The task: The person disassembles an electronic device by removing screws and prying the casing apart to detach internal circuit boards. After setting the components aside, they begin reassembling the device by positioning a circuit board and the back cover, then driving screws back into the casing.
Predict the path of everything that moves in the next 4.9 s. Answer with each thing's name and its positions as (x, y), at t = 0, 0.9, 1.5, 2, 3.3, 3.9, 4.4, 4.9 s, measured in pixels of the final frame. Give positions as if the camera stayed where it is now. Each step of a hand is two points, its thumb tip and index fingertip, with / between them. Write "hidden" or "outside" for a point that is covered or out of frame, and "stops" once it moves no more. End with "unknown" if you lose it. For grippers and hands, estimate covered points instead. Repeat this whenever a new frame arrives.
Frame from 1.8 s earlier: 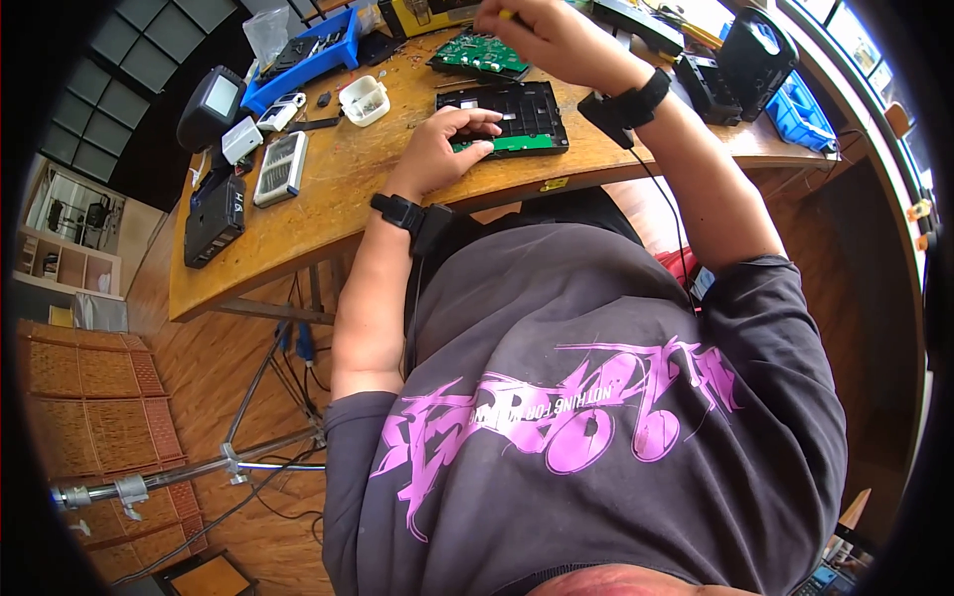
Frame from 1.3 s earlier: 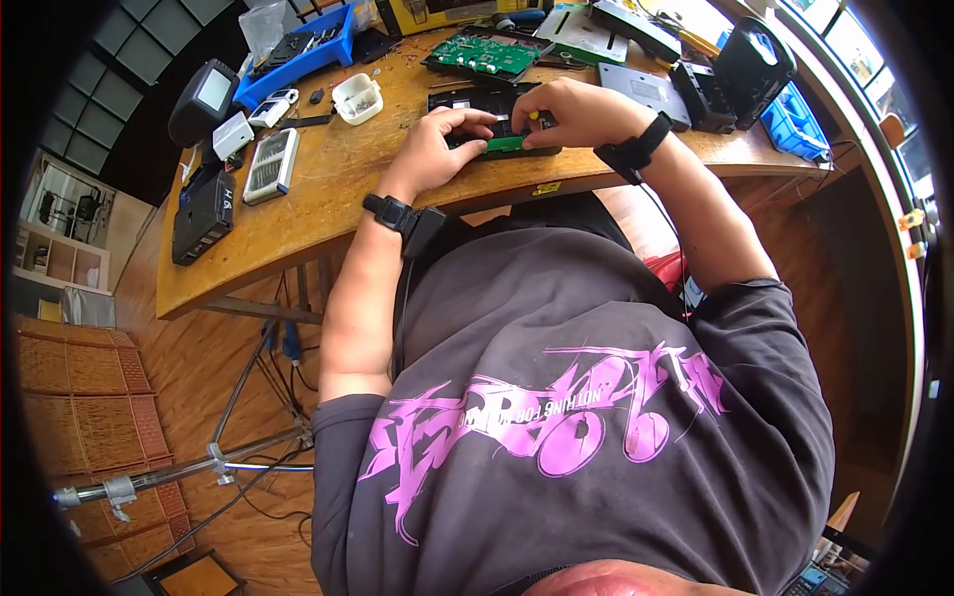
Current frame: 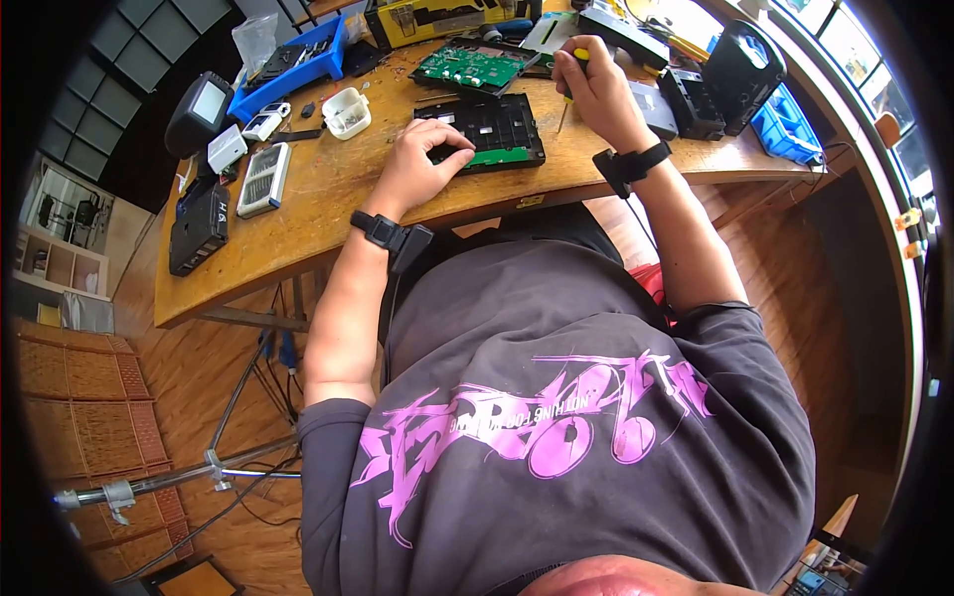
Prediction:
yellow and black screwdriver: (572, 82) (521, 139) (520, 145) (513, 137) (497, 137) (505, 138) stops
right hand: (557, 57)/(564, 56) (506, 154)/(503, 135) (506, 159)/(505, 142) (504, 153)/(504, 134) (491, 167)/(491, 138) (493, 161)/(499, 139) (494, 162)/(492, 140) (501, 153)/(489, 136)

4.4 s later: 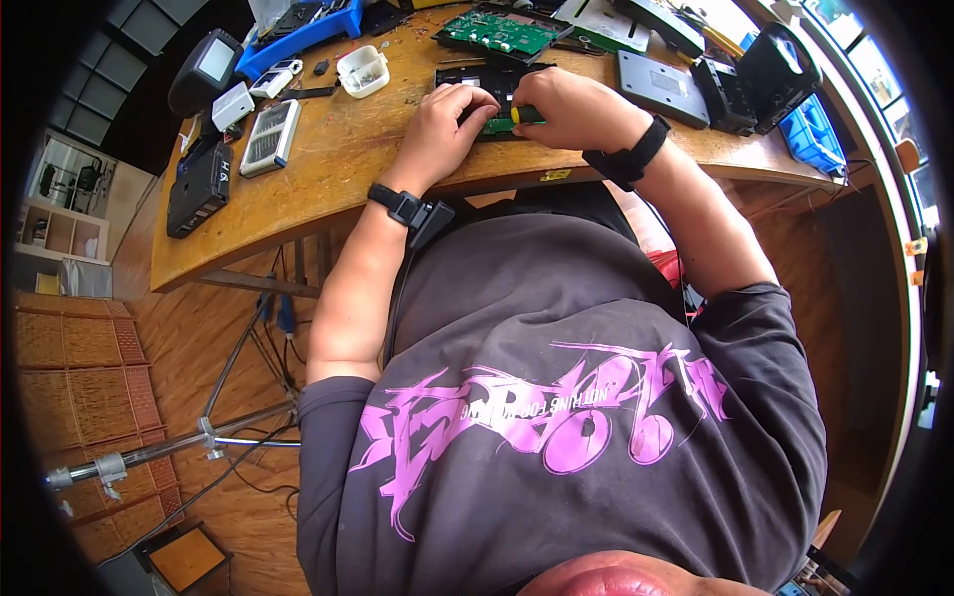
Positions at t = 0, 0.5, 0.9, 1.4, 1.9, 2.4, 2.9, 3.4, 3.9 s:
yellow and black screwdriver: (529, 115) (532, 113) (537, 106) (557, 90) (564, 100) (539, 123) (545, 123) (532, 132) (537, 136)
narrow green circuit board: (499, 127) (498, 122) (498, 115) (505, 104) (503, 110) (493, 121) (492, 124) stops
left hand: (494, 109)/(490, 104) (488, 101)/(484, 95) (485, 97)/(480, 93) (475, 88)/(468, 87) (467, 85)/(463, 82) (467, 87)/(460, 83) (452, 81)/(449, 82) (436, 79)/(439, 81) (420, 101)/(423, 100)
right hand: (522, 131)/(521, 108) (529, 123)/(518, 104) (530, 116)/(519, 94) (544, 97)/(539, 79) (551, 106)/(545, 93) (533, 130)/(521, 111) (530, 129)/(524, 117) (520, 143)/(510, 124) (533, 146)/(515, 121)

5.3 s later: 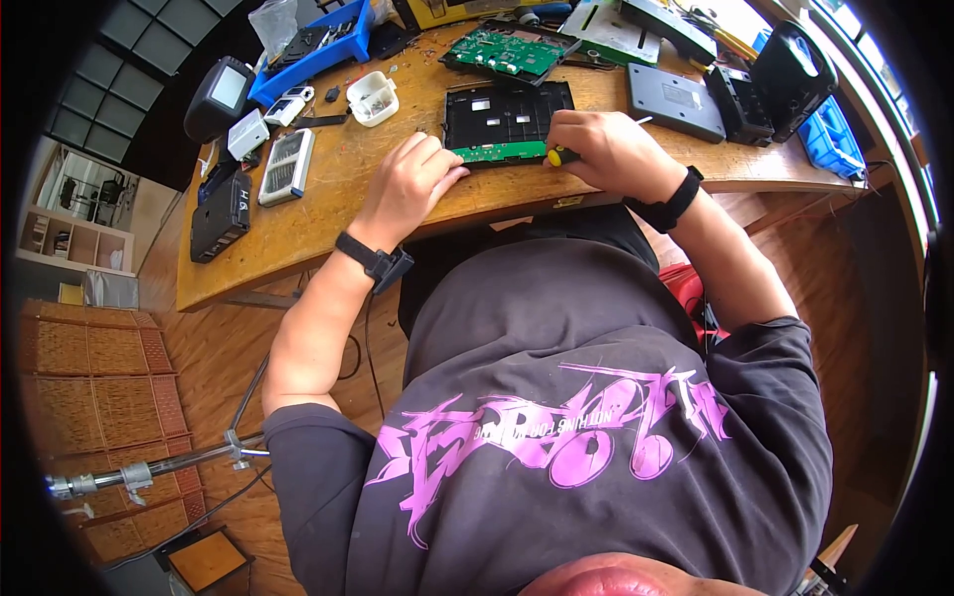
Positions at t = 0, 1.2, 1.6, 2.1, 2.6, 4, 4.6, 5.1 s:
yellow and black screwdriver: (568, 155) (591, 65) (596, 81) (588, 178) (557, 185) (615, 197) stops
black plastic device casing: (510, 124) (511, 108) (508, 106) (512, 144) (513, 141) (516, 160) stops
narrow green circuit board: (504, 152) hidden hidden (514, 171) (508, 174) (527, 188) (542, 187) (545, 186)
left hand: (461, 171)/(453, 161) (442, 123)/(438, 103) (442, 126)/(437, 106) (456, 191)/(454, 181) (466, 195)/(464, 184) (473, 215)/(474, 203) (523, 208)/(542, 179) (526, 205)/(529, 188)
right hand: (568, 163)/(556, 150) (563, 92)/(577, 80) (566, 109)/(572, 86) (574, 187)/(569, 167) (554, 198)/(540, 172) (589, 197)/(589, 174) (601, 206)/(578, 176) (595, 201)/(578, 176)

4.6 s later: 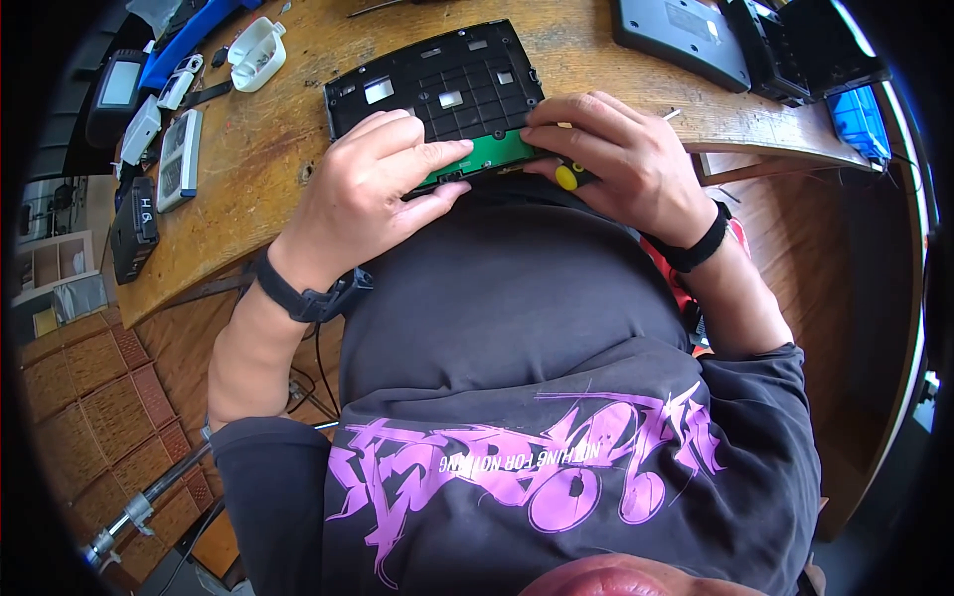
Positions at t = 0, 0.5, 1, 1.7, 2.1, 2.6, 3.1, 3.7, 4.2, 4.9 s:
yellow and black screwdriver: (583, 173) (582, 176) (586, 173) (582, 171) (574, 168) (567, 169) (553, 167) (543, 179) (554, 166) outside
black plastic device casing: (438, 101) (438, 101) (436, 103) (429, 110) (423, 115) (420, 119) (416, 120) (416, 118) (405, 114) (377, 68)
narrow green circuit board: (475, 153) (480, 152) (465, 156) (450, 161) (435, 167) (433, 166) (428, 168) (426, 168) (415, 156) hidden
left hand: (449, 187)/(473, 146) (453, 181)/(453, 160) (443, 190)/(450, 143) (438, 195)/(427, 150) (393, 213)/(365, 177) (395, 210)/(361, 181) (396, 211)/(360, 189) (382, 213)/(365, 175) (354, 207)/(353, 167) (286, 124)/(272, 95)
right hand: (568, 174)/(533, 136) (560, 170)/(533, 138) (548, 168)/(545, 140) (542, 171)/(527, 129) (537, 173)/(514, 124) (550, 168)/(504, 126) (549, 167)/(494, 128) (550, 167)/(481, 137) (540, 163)/(489, 122) (500, 38)/outside

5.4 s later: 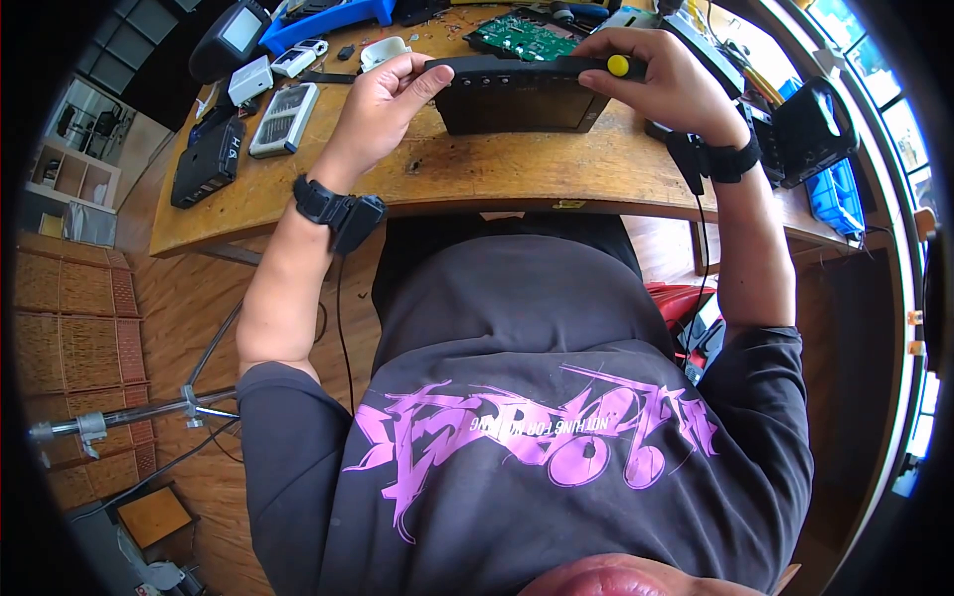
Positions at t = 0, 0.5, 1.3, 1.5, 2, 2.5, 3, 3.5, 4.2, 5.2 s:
yellow and black screwdriver: (632, 67) (618, 57) (547, 44) (550, 46) (550, 47) (555, 50) (558, 74) (571, 209) (595, 249) (605, 258)
black plastic device casing: (519, 92) (521, 94) (521, 96) (521, 96) (519, 98) (522, 99) (517, 109) (513, 170) (520, 186) (521, 193)
narrow green circuit board: hidden hidden hidden hidden hidden hidden hidden (500, 190) (509, 226) (516, 235)
left hand: (444, 75)/(446, 80) (441, 75)/(452, 77) (451, 67)/(460, 74) (449, 71)/(460, 75) (451, 71)/(458, 84) (452, 70)/(456, 84) (454, 93)/(452, 101) (465, 217)/(460, 184) (464, 243)/(466, 224) (463, 251)/(461, 236)
right hand: (585, 82)/(577, 52) (576, 87)/(575, 56) (536, 88)/(538, 61) (537, 88)/(533, 60) (538, 85)/(534, 62) (545, 84)/(558, 56) (554, 106)/(564, 79) (568, 205)/(551, 188) (580, 240)/(559, 212) (593, 246)/(575, 224)

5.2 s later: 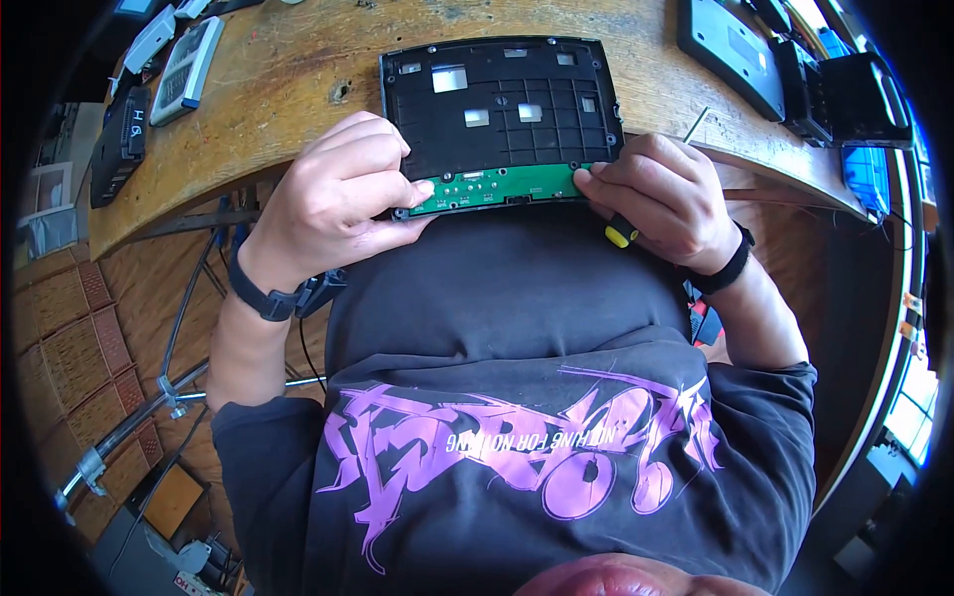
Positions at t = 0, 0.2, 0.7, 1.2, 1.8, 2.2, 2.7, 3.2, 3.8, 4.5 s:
narrow green circuit board: (496, 186) (496, 190) (502, 190) (502, 190) (529, 186) (515, 185) (496, 183) (493, 186) (498, 183) (507, 178)
left hand: (418, 210)/(411, 196) (419, 212)/(410, 198) (415, 209)/(408, 197) (410, 208)/(406, 196) (458, 215)/(532, 181) (452, 214)/(493, 180) (412, 209)/(422, 179) (410, 205)/(413, 182) (405, 172)/(433, 155) (440, 215)/(451, 198)
right hand: (609, 201)/(587, 173) (611, 207)/(586, 176) (624, 208)/(604, 179) (619, 209)/(602, 185) (616, 207)/(603, 186) (615, 206)/(601, 182) (613, 197)/(600, 172) (614, 199)/(598, 171) (617, 196)/(604, 168) (622, 196)/(609, 168)

